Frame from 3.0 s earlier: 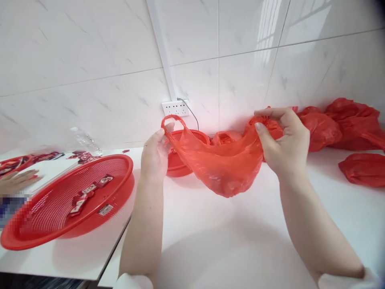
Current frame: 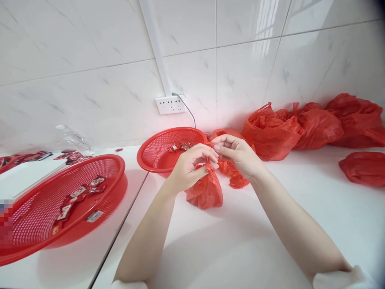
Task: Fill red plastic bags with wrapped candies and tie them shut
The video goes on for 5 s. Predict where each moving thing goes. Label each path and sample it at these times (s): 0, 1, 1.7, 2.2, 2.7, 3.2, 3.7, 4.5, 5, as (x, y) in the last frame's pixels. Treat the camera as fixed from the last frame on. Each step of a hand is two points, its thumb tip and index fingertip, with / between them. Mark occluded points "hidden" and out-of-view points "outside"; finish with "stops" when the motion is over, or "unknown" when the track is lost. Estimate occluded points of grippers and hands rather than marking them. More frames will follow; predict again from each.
red plastic bag of candies: (205, 189) (216, 166) (294, 181) (360, 194) stops
red plastic bag: (237, 177) (237, 177) (237, 177) (237, 177) (244, 171) (248, 159) (227, 159) (214, 191) (226, 186)
left hand: (217, 166)/(217, 164) (166, 154)/(166, 129) (205, 173)/(208, 162) (204, 174)/(208, 164) (204, 174)/(207, 165) (212, 169)/(210, 154) (202, 157)/(202, 156) (219, 188)/(218, 183) (212, 188)/(201, 191)
right hand: (215, 146)/(213, 144) (271, 117)/(261, 123) unknown

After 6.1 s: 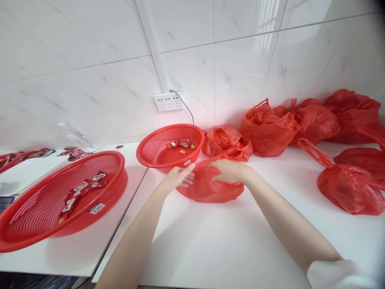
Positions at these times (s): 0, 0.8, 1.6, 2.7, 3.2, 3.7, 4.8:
red plastic bag: (211, 185) (203, 192) stops
red plastic colander basket: (170, 147) (170, 142) (193, 130) (194, 127) (186, 122) (168, 121) (194, 131)
bunch of wrapped candies: (182, 144) (181, 135) (200, 159) (200, 159) (203, 155) (198, 155) (199, 168)
left hand: (193, 167)/(196, 178) (168, 173)/(169, 169) (187, 182)/(185, 170) (191, 184)/(190, 172) (187, 181)/(185, 169) (177, 176)/(174, 164) (189, 183)/(186, 170)
right hand: (215, 180)/(209, 170) (209, 179)/(202, 176) (209, 156)/(210, 154) (199, 168)/(199, 153) (203, 150)/(204, 153) (203, 149)/(209, 154) (200, 170)/(201, 167)

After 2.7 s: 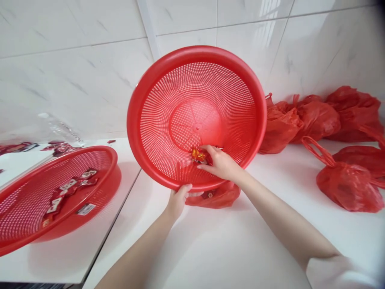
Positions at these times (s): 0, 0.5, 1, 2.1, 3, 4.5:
red plastic colander basket: (197, 120) (189, 114) (168, 113) (197, 125) (152, 107) (162, 111)
bunch of wrapped candies: (202, 156) (207, 151) (202, 151) (200, 165) (205, 182) (200, 188)
left hand: (192, 183)/(189, 169) (187, 180)/(184, 166) (176, 174)/(172, 161) (189, 181)/(185, 167) (167, 170)/(160, 156) (169, 171)/(163, 158)
right hand: (200, 165)/(200, 149) (205, 146)/(205, 149) (206, 145)/(211, 150) (200, 167)/(201, 164) (203, 165)/(204, 172) (209, 155)/(205, 146)

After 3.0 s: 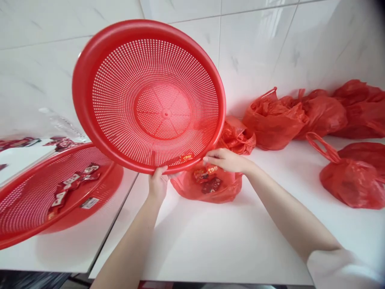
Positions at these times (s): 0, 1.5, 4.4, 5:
red plastic colander basket: (153, 100) (164, 105) (59, 198) (63, 182)
red plastic colander basket: (58, 193) (58, 193) hidden (173, 137)
right hand: (205, 160)/(206, 168) (212, 150)/(207, 141) (105, 192)/(99, 192) (119, 220)/(107, 204)

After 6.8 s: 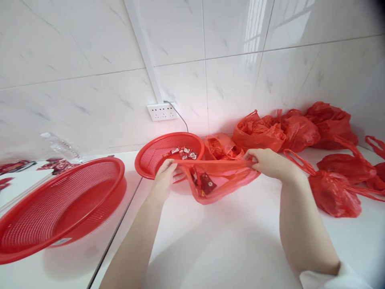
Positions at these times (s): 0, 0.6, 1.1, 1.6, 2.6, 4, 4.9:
red plastic bag: (217, 180) (209, 190) (207, 171) (204, 184) (201, 170) (198, 179) (199, 168)
bunch of wrapped candies: (203, 183) (207, 198) (203, 178) (201, 188) (201, 175) hidden hidden
left hand: (181, 165)/(179, 167) (177, 182)/(172, 189) (175, 170)/(169, 185) (168, 178)/(161, 195) (182, 160)/(188, 165) (213, 176)/(215, 178) (203, 162)/(210, 164)
right hand: (253, 165)/(247, 163) (241, 166)/(238, 164) (244, 156)/(242, 158) (245, 164)/(246, 168) (217, 157)/(216, 161) (209, 167)/(204, 170) (215, 168)/(214, 171)

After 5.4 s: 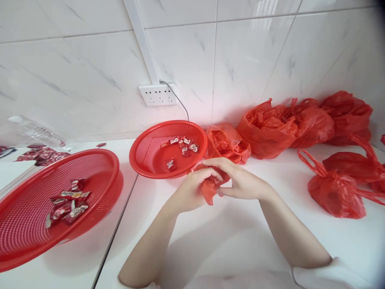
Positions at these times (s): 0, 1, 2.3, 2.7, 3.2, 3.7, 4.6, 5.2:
red plastic bag: (214, 181) (225, 182) (313, 168) stops
empty red plastic bag: (227, 144) (227, 144) (227, 144) (228, 144) (211, 140) (196, 154) (207, 156) (204, 165)
left hand: (221, 192)/(223, 185) (208, 182)/(214, 188) (201, 188)/(203, 183) (201, 192)/(202, 184) (208, 169)/(200, 154) (185, 155)/(182, 145) unknown
right hand: (217, 189)/(205, 165) (233, 159)/(241, 170) (326, 160)/(322, 162) (231, 153)/(228, 149) (233, 151)/(236, 152) (239, 173)/(236, 179) (266, 141)/(263, 140) (260, 156)/(252, 151)

